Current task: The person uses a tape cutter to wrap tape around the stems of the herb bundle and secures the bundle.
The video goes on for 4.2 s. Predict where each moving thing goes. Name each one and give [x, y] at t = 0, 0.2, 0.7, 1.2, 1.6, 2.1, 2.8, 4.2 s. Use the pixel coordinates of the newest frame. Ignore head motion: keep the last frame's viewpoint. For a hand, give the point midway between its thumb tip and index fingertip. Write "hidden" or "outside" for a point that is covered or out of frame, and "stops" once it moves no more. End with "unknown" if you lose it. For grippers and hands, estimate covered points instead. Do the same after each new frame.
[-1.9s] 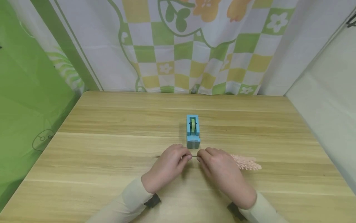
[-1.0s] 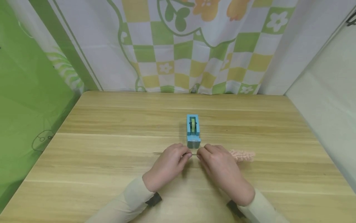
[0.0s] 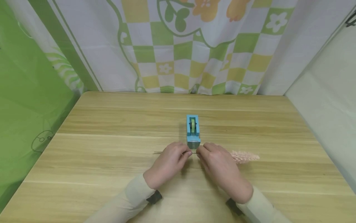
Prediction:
pale pink dried herb bundle: [238, 157] [239, 159] [238, 154] [236, 152] [235, 150] [234, 151] [234, 151] [233, 148]
left hand: [194, 153] [194, 153] [194, 152] [194, 151] [195, 151] [195, 152] [192, 135] [194, 136]

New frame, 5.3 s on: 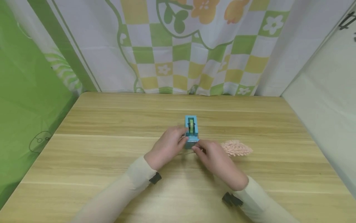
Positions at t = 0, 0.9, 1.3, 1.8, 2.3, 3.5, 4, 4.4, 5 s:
pale pink dried herb bundle: [233, 148] [236, 151] stops
left hand: [192, 135] [196, 151] [195, 150] stops
right hand: [196, 151] [198, 148] [198, 148] [200, 144] [197, 150] stops

